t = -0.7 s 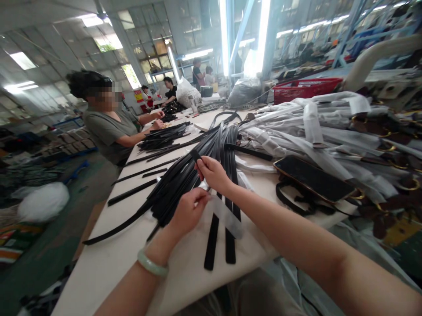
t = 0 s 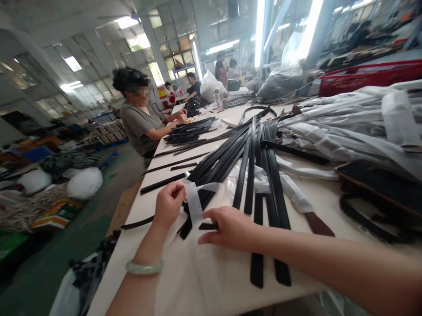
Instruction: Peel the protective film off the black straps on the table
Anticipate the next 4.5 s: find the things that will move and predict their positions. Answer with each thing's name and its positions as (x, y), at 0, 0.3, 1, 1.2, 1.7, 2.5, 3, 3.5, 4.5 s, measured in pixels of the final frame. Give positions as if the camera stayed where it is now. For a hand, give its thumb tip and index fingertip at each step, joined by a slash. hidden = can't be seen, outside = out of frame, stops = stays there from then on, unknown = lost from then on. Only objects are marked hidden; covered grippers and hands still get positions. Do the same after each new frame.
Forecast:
black strap: (208, 226) (229, 185) (221, 214) (219, 215) (229, 195) (220, 201) (218, 204) (213, 191) (211, 185)
clear plastic film sleeve: (194, 204) (185, 192) (202, 205) (198, 207) (211, 223) (202, 228) (196, 232) (170, 231) (139, 216)
left hand: (187, 188)/(188, 191) (177, 185)/(178, 187) (203, 192)/(203, 195) (201, 194)/(200, 198) (214, 210)/(204, 215) (212, 209)/(209, 221) (205, 211)/(204, 222) (188, 195)/(189, 205) (179, 191)/(176, 197)
right hand: (199, 241)/(204, 225) (212, 198)/(219, 204) (210, 219)/(208, 219) (210, 223)/(209, 211) (219, 199)/(231, 204) (227, 204)/(232, 201) (226, 204)/(233, 204) (224, 191)/(230, 195) (235, 171)/(248, 177)

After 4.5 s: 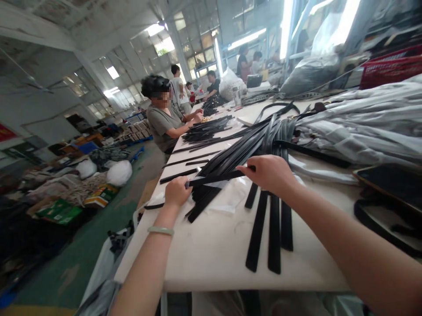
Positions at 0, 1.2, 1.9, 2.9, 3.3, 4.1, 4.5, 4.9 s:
black strap: (218, 178) (211, 188) (180, 201) (81, 315) hidden hidden hidden hidden
clear plastic film sleeve: (158, 198) (161, 194) (162, 201) outside hidden hidden hidden hidden
clear plastic film sleeve: (214, 184) (214, 184) (214, 184) (214, 184) (214, 184) (190, 198) (188, 206) (199, 202)
left hand: (190, 182)/(188, 187) (199, 186)/(196, 194) (210, 205)/(211, 193) (48, 304)/(45, 315) (178, 201)/(179, 186) (188, 187)/(187, 191) (188, 190)/(190, 190) (204, 195)/(197, 200)
right hand: (239, 167)/(253, 174) (221, 191)/(227, 194) (208, 202)/(212, 207) (221, 202)/(217, 199) (225, 193)/(224, 180) (220, 244)/(215, 244) (212, 199)/(205, 196) (219, 196)/(217, 197)

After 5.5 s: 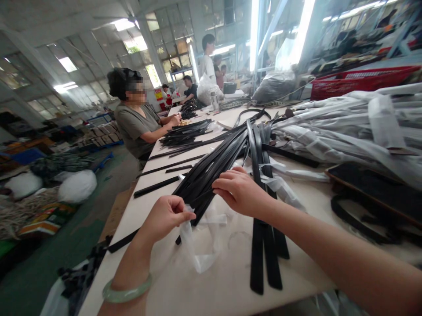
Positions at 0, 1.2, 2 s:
clear plastic film sleeve: (191, 241) (201, 235) (201, 216)
black strap: (204, 205) (214, 209) (211, 199)
left hand: (197, 214)/(184, 217) (218, 215)/(213, 224) (204, 213)/(205, 203)
right hand: (214, 191)/(215, 194) (214, 197)/(221, 200) (216, 183)/(226, 187)

